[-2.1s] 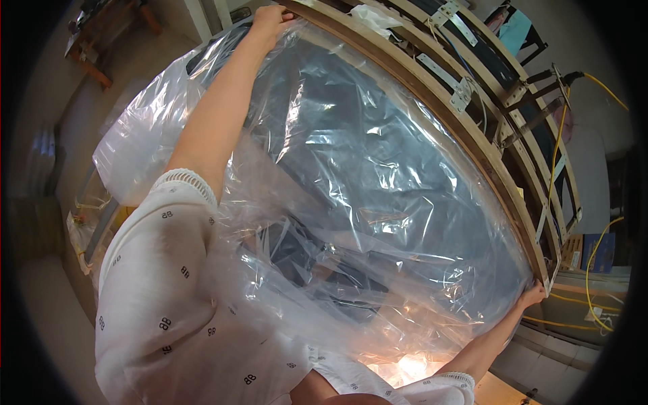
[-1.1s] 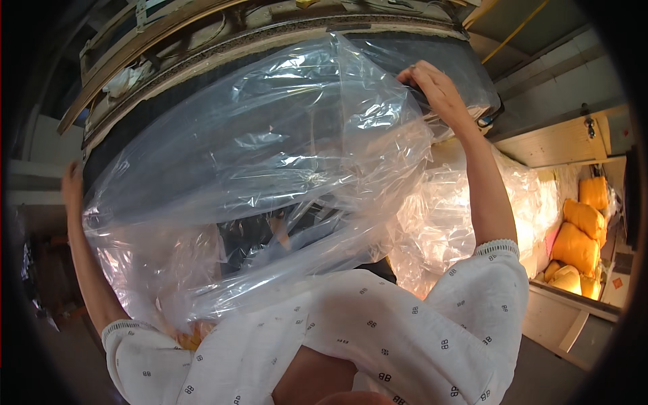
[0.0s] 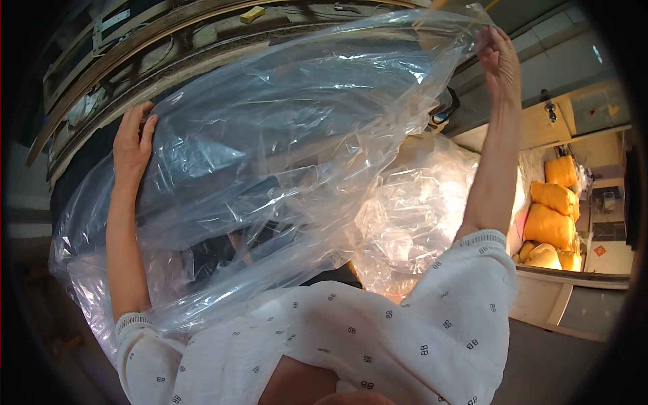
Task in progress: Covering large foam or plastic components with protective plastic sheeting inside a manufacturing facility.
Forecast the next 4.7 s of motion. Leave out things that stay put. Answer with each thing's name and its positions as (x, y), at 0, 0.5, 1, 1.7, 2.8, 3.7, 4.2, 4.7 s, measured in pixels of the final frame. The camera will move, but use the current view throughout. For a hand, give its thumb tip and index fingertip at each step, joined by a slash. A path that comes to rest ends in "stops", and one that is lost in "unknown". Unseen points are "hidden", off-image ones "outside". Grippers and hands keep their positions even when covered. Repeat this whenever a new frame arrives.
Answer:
large clear plastic bag: (273, 167) (266, 170) (252, 187) (216, 187) (216, 168) (200, 180) (129, 260) (150, 216)
left hand: (151, 116)/(146, 110) (138, 141)/(134, 139) (85, 226)/(80, 224) (62, 172)/(61, 171) (78, 138)/(78, 143) (88, 217)/(64, 211) (101, 311)/(93, 305) (81, 320)/(75, 308)
right hand: (483, 33)/(481, 30) (431, 52)/(428, 48) (362, 76)/(365, 58) (361, 19)/(366, 19) (375, 19)/(383, 26) (336, 75)/(329, 54) (189, 289)/(171, 272) (336, 256)/(299, 210)

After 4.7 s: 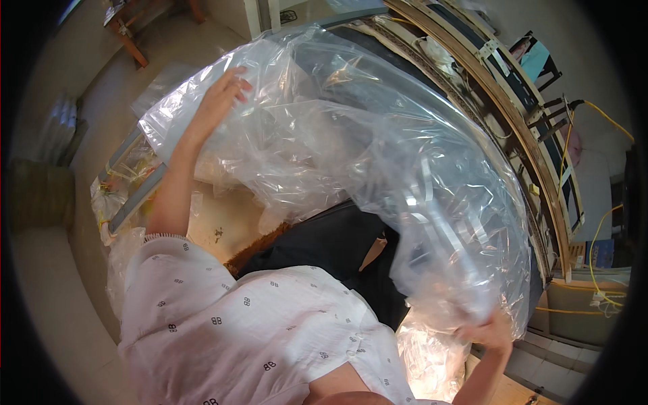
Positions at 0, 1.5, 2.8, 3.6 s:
large clear plastic bag: (400, 172) (425, 204) (410, 193) (461, 219)
left hand: (240, 82)/(246, 70) (421, 58)/(417, 56) (304, 86)/(291, 58) (370, 146)/(388, 120)
right hand: (457, 335)/(465, 298) (542, 279)/(542, 281) (385, 281)/(388, 263) (561, 333)/(559, 323)

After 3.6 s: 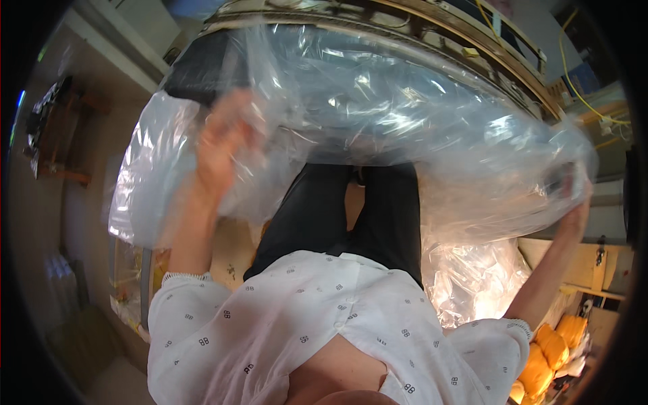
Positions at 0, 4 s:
large clear plastic bag: (390, 127) (395, 161)
left hand: (241, 128)/(243, 94) (196, 34)/(194, 38)
right hand: (583, 177)/(575, 167) (547, 171)/(551, 175)

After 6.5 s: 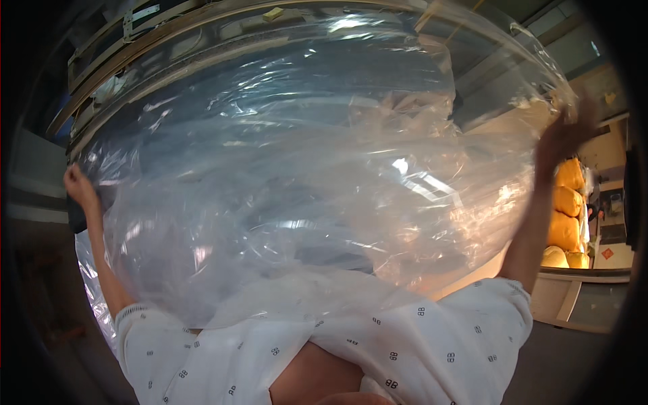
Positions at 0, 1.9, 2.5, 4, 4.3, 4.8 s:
large clear plastic bag: (309, 172) (222, 164) (224, 158) (273, 156) (332, 161) (300, 182)
left hand: (71, 167)/(71, 168) (29, 227)/(29, 219) (77, 140)/(76, 141) (117, 80)/(119, 71) (318, 60)/(316, 66) unknown
right hand: (540, 95)/(559, 84) outside (412, 30)/(415, 30) (384, 67)/(388, 74) (382, 79)/(382, 79) (384, 119)/(381, 110)

